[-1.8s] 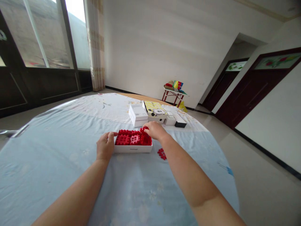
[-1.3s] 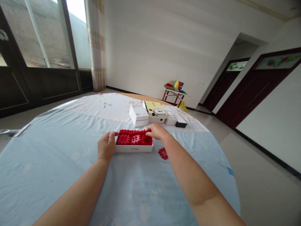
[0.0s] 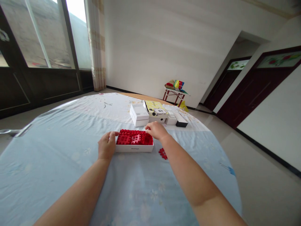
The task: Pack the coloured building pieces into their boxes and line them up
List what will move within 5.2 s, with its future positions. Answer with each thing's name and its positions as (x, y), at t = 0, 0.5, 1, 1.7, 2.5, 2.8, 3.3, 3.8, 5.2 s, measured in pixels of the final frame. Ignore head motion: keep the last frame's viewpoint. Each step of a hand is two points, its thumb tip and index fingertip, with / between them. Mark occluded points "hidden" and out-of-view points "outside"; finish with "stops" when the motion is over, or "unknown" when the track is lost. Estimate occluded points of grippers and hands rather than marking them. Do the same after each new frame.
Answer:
red lattice building piece: (163, 153) (163, 153) (163, 153) (163, 150) (155, 136) (136, 133) (137, 134) (137, 140) hidden
red open-frame building piece: hidden hidden (172, 146) (166, 148) (156, 132) (137, 129) (137, 129) hidden (148, 125)
right hand: (147, 131)/(145, 130) (148, 131)/(145, 129) (168, 145)/(167, 140) (165, 156)/(162, 147) (152, 142)/(152, 124) (134, 139)/(133, 123) (132, 139)/(134, 126) (135, 148)/(134, 143) (152, 125)/(150, 122)

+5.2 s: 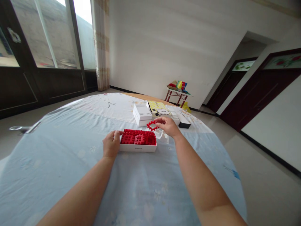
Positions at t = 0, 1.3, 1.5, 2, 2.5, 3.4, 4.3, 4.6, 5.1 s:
white box of red building pieces: (138, 142) (138, 142) (138, 142) (139, 142) (140, 142) (140, 143) (143, 142) (148, 142) (148, 142)
white moulded insert tray: (160, 134) (160, 134) (160, 134) (160, 134) (160, 134) (160, 134) (160, 134) (160, 133) (171, 130)
red open-frame building piece: (152, 126) (150, 132) (150, 132) (151, 131) (151, 132) hidden hidden hidden hidden
right hand: (156, 125)/(154, 123) (150, 131)/(146, 131) (150, 132)/(146, 132) (152, 130)/(149, 130) (154, 132)/(150, 132) (150, 134)/(146, 133) (161, 128)/(160, 126) (161, 140)/(163, 130) (173, 139)/(174, 131)

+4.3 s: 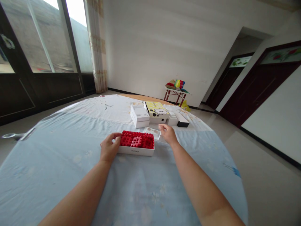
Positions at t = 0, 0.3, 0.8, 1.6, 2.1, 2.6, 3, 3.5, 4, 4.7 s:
white box of red building pieces: (136, 144) (141, 144) (141, 144) (141, 144) (141, 144) (141, 144) (141, 144) (145, 149) (145, 149) (147, 147)
white moulded insert tray: (153, 132) (156, 134) (168, 130) (148, 137) (147, 139) (147, 140) (148, 140) (147, 139) (147, 139) (150, 138)
left hand: (118, 138)/(122, 135) (119, 137)/(122, 135) (119, 137)/(122, 136) (124, 136)/(127, 136) (125, 136)/(128, 136) (129, 139)/(130, 134) (128, 138)/(129, 133) (128, 137)/(130, 132) (128, 137)/(130, 132) (125, 135)/(126, 131)
right hand: (158, 128)/(157, 127) (159, 141)/(161, 130) (170, 139)/(172, 130) (154, 145)/(153, 134) (153, 148)/(151, 136) (153, 148)/(150, 136) (153, 149)/(152, 132) (154, 150)/(153, 133) (153, 150)/(154, 132) (156, 158)/(160, 129)

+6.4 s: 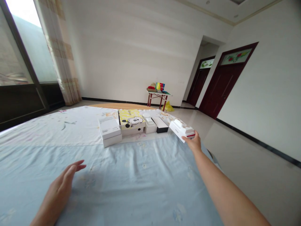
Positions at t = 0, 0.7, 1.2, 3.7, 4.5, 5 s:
left hand: (75, 167)/(84, 164) (82, 169)/(87, 167) (83, 170)/(90, 168) (78, 172)/(86, 171) (89, 173)/(95, 173) (130, 210)/(128, 212)

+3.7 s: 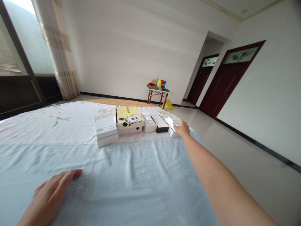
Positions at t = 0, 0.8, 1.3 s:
white box of red building pieces: (173, 127) (178, 133) (178, 133)
white moulded insert tray: (173, 122) (178, 127) (178, 127)
left hand: (67, 175)/(77, 174) (77, 179)/(85, 178) outside
right hand: (175, 126)/(180, 120) (145, 175)/(140, 172) (141, 215)/(134, 212)

